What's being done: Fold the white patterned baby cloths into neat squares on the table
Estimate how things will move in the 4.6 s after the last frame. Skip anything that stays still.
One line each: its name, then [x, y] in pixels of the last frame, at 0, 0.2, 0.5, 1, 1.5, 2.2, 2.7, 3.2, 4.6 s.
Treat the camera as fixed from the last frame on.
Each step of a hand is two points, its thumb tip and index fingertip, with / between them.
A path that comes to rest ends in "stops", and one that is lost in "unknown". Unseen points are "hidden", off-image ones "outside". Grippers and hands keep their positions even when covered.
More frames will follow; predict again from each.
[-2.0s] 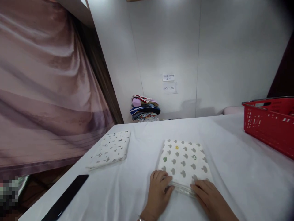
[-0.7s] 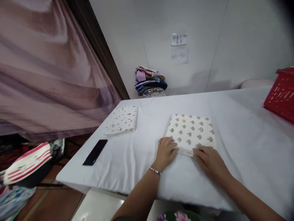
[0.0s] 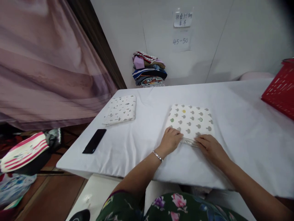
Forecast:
white cloth with grey mushroom print: [191, 123] [190, 123] [189, 123] [190, 123] [189, 123] [189, 124] [189, 122] [189, 125] [193, 131]
left hand: [181, 138]/[184, 137] [182, 138]/[184, 136] [183, 137]/[184, 137] [184, 138]/[184, 138] [182, 137]/[182, 140] [182, 141]/[183, 140] [187, 136]/[187, 129] [186, 136]/[186, 128] [175, 133]/[170, 126]
right hand: [198, 143]/[194, 140] [197, 142]/[194, 140] [196, 140]/[193, 140] [197, 138]/[195, 141] [197, 142]/[194, 141] [198, 140]/[192, 137] [190, 140]/[186, 129] [198, 123]/[199, 117] [207, 129]/[207, 121]

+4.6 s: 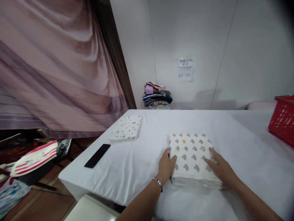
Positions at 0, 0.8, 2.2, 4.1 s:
white cloth with grey mushroom print: [193, 157] [194, 157] [192, 160] [197, 161]
left hand: [174, 157]/[169, 149] [175, 157]/[171, 150] [172, 151]/[170, 148] [179, 158]/[172, 153]
right hand: [207, 158]/[209, 149] [210, 161]/[211, 150] [188, 142]/[190, 135] unknown

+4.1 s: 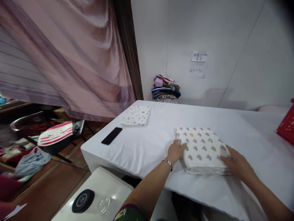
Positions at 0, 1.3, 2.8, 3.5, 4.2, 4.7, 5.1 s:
white cloth with grey mushroom print: [202, 149] [200, 147] [197, 142] stops
left hand: [185, 144]/[178, 141] [181, 136]/[175, 133] [197, 160]/[199, 159] [195, 157]/[195, 159] [193, 157]/[195, 158] [192, 154]/[197, 153] [194, 159]/[196, 154]

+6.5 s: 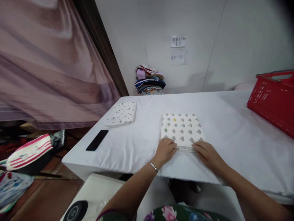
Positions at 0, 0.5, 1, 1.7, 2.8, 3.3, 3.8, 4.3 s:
white cloth with grey mushroom print: [182, 130] [182, 131] [188, 134] [189, 133] stops
left hand: [178, 148]/[177, 147] [165, 136]/[162, 131] [178, 144]/[172, 139] [163, 122]/[164, 119] [178, 125]/[176, 120] [206, 148]/[203, 136] stops
right hand: [199, 152]/[192, 146] [199, 138]/[201, 132] [208, 136]/[207, 128] [178, 159]/[171, 146] [182, 154]/[176, 148] [197, 113]/[196, 114] [189, 112]/[190, 113] [189, 112]/[189, 111]

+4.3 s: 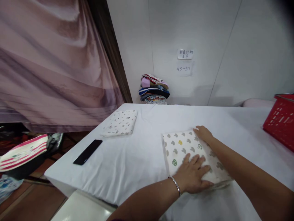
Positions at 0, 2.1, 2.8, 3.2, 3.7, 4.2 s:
white cloth with grey mushroom print: [193, 156] [199, 160] [201, 155] [202, 156] [201, 157] [200, 155]
left hand: [215, 186]/[212, 166] [175, 159]/[167, 148] [165, 144]/[168, 141] [169, 150]/[171, 140] [195, 186]/[207, 179] [200, 182]/[208, 180]

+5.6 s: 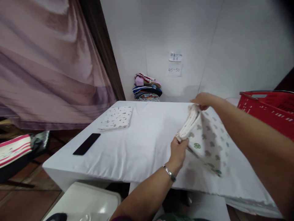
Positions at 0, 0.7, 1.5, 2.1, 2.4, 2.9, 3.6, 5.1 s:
white cloth with grey mushroom print: [204, 139] [187, 145] [186, 148] [186, 149] [186, 149] [186, 149] [186, 148] [184, 147]
left hand: [187, 140]/[186, 134] [162, 142]/[160, 140] [164, 141]/[165, 140] [166, 137]/[166, 137] [164, 137]/[165, 136] [161, 139]/[162, 138] stops
right hand: [190, 98]/[195, 102] [175, 144]/[174, 139] [172, 128]/[171, 130] [172, 128]/[170, 130] [173, 128]/[171, 129] [169, 127]/[167, 127] [168, 127]/[168, 121] unknown

